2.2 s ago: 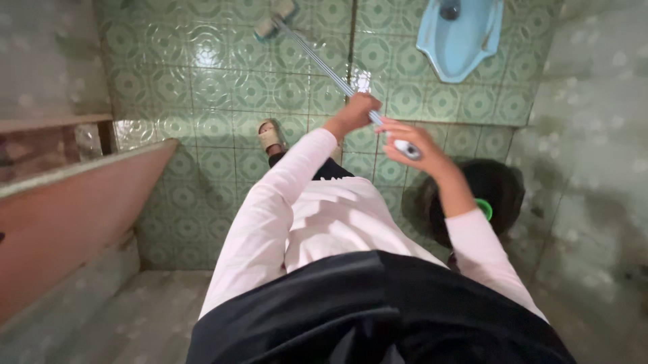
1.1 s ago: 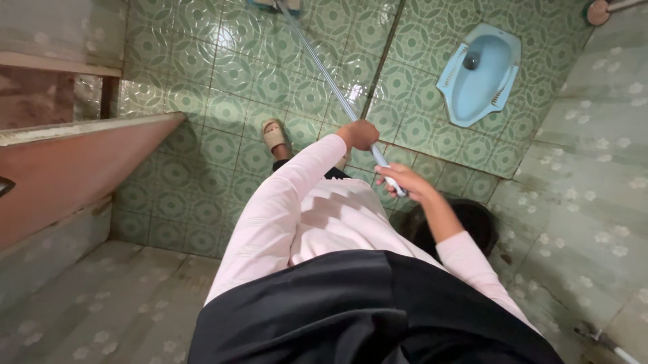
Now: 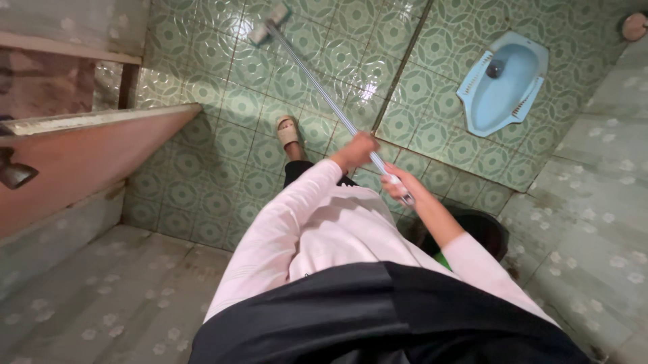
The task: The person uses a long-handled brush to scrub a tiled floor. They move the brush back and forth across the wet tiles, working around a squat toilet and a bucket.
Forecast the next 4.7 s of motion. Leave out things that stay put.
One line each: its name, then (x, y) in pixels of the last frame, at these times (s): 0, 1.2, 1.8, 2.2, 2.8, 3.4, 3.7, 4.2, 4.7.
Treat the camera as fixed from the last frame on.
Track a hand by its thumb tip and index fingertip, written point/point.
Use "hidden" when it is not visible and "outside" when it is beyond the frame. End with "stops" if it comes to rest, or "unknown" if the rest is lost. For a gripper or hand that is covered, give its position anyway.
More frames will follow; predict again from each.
long-handled scrub brush: (325, 95) (328, 98) (313, 101) (357, 130) (311, 96) (230, 70) (254, 78) (177, 55) (197, 49)
left hand: (372, 158)/(373, 152) (373, 157)/(371, 153) (358, 159)/(357, 152) (411, 187)/(410, 182) (372, 149)/(370, 144) (301, 119)/(299, 113) (329, 114)/(326, 105) (259, 97)/(251, 94) (276, 94)/(269, 86)
right hand: (386, 167)/(380, 163) (384, 168)/(376, 158) (370, 169)/(364, 158) (428, 200)/(418, 187) (382, 159)/(376, 146) (305, 133)/(305, 119) (329, 118)/(331, 105) (258, 117)/(253, 92) (265, 104)/(261, 88)

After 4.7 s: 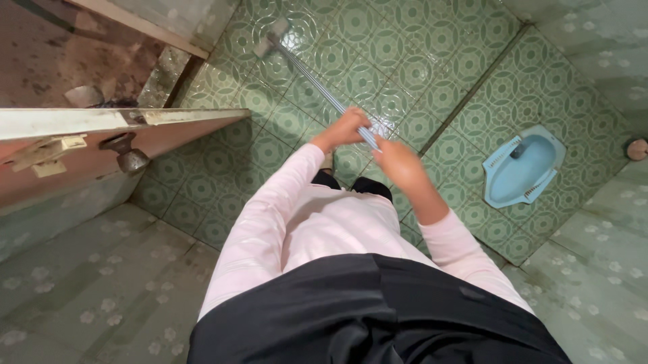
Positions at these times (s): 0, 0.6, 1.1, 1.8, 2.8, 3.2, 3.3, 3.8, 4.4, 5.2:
long-handled scrub brush: (321, 88) (355, 98) (335, 89) (340, 98) (367, 102) (380, 116) (371, 106) (372, 135) (321, 91) (311, 77)
left hand: (370, 140)/(365, 132) (405, 154)/(401, 146) (379, 156)/(376, 149) (382, 160)/(378, 152) (395, 166)/(391, 158) (420, 182)/(416, 174) (407, 171)/(404, 163) (415, 192)/(411, 184) (368, 151)/(363, 144) (362, 135)/(356, 129)
right hand: (376, 154)/(373, 138) (418, 166)/(420, 150) (392, 168)/(391, 159) (392, 173)/(394, 164) (407, 182)/(410, 171) (432, 199)/(430, 190) (419, 188)/(415, 178) (430, 209)/(425, 194) (376, 163)/(380, 152) (365, 148)/(366, 135)

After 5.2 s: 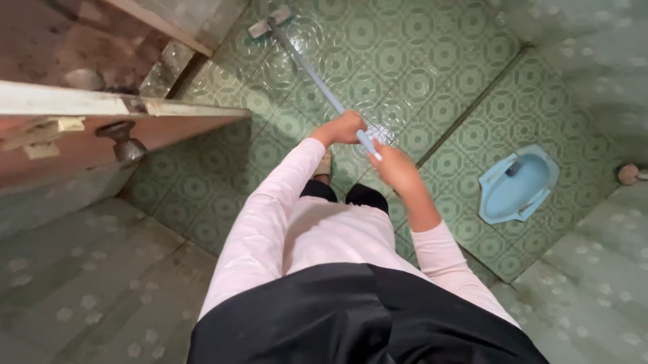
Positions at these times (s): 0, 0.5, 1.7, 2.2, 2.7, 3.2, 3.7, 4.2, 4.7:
long-handled scrub brush: (317, 81) (314, 103) (286, 96) (351, 137) (336, 105) (391, 141) (395, 139) (392, 111) (385, 133)
left hand: (364, 141)/(359, 135) (361, 156)/(358, 150) (336, 144)/(339, 137) (391, 202)/(391, 194) (372, 164)/(368, 158) (425, 212)/(424, 206) (420, 219)/(419, 213) (405, 186)/(404, 178) (407, 215)/(406, 209)
right hand: (369, 154)/(371, 141) (368, 174)/(366, 163) (342, 138)/(335, 143) (400, 197)/(386, 199) (381, 160)/(368, 161) (434, 210)/(418, 210) (436, 218)/(420, 215) (420, 185)/(407, 183) (416, 212)/(403, 214)

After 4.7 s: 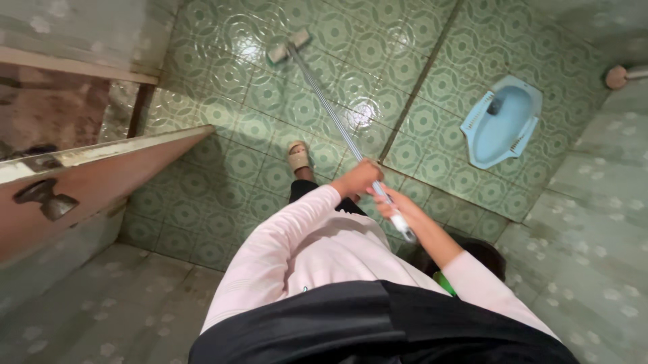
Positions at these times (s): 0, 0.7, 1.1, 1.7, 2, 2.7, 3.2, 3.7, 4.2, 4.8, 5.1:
long-handled scrub brush: (331, 113) (287, 106) (244, 62) (247, 56) (280, 78) (278, 76) (274, 84) (273, 90) (260, 77) (227, 75) (254, 110)
left hand: (377, 190)/(374, 184) (352, 168)/(352, 161) (309, 118)/(303, 112) (316, 120)/(309, 113) (340, 146)/(337, 141) (331, 148)/(330, 143) (324, 153)/(321, 150) (318, 152)/(318, 148) (312, 136)/(308, 132) (301, 126)/(295, 123) (326, 163)/(326, 157)
right hand: (382, 186)/(370, 190) (362, 166)/(349, 167) (313, 114)/(295, 119) (322, 114)/(305, 119) (349, 147)/(335, 148) (342, 152)/(336, 157) (335, 158)/(335, 169) (324, 158)/(325, 170) (317, 140)/(317, 151) (306, 127)/(293, 133) (334, 169)/(319, 171)

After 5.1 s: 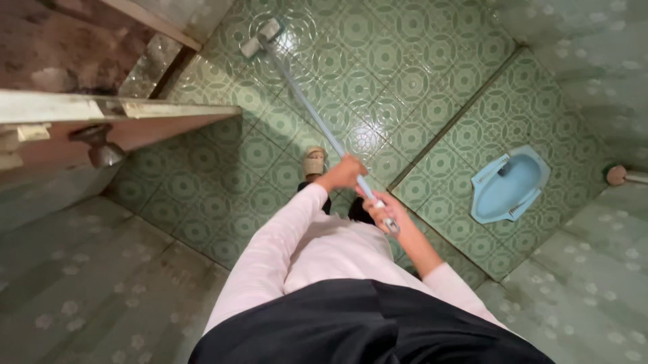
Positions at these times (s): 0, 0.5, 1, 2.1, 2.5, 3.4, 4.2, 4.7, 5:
long-handled scrub brush: (312, 111) (285, 108) (351, 175) (340, 187) (375, 212) (384, 235) (377, 239) (340, 232) (339, 240)
left hand: (362, 181)/(363, 175) (336, 155)/(333, 152) (406, 222)/(400, 220) (388, 218)/(386, 217) (431, 249)/(427, 244) (447, 258)/(447, 248) (436, 251)/(434, 242) (393, 237)/(387, 231) (395, 246)/(387, 241)
right hand: (375, 190)/(359, 188) (351, 161)/(341, 166) (423, 230)/(414, 236) (402, 234)/(392, 239) (452, 274)/(440, 259) (470, 291)/(458, 270) (458, 283)/(446, 269) (413, 271)/(408, 261) (409, 272)/(405, 264)

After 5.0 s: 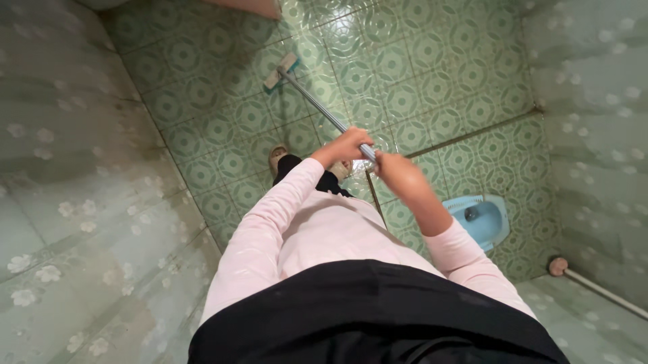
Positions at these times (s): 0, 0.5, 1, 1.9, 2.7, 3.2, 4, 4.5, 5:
long-handled scrub brush: (324, 111) (265, 92) (206, 85) (163, 80) (145, 71) (151, 78) (168, 89) (145, 97) (128, 81)
left hand: (369, 157)/(365, 149) (318, 129)/(316, 126) (259, 118)/(259, 113) (222, 107)/(223, 105) (192, 90)/(187, 87) (203, 103)/(205, 101) (185, 110)/(177, 103) (172, 102)/(169, 105) (137, 78)/(137, 81)
right hand: (376, 166)/(376, 160) (320, 142)/(318, 134) (265, 134)/(266, 127) (223, 124)/(229, 119) (202, 114)/(209, 111) (219, 124)/(223, 118) (209, 148)/(218, 152) (184, 138)/(187, 147) (180, 120)/(177, 127)

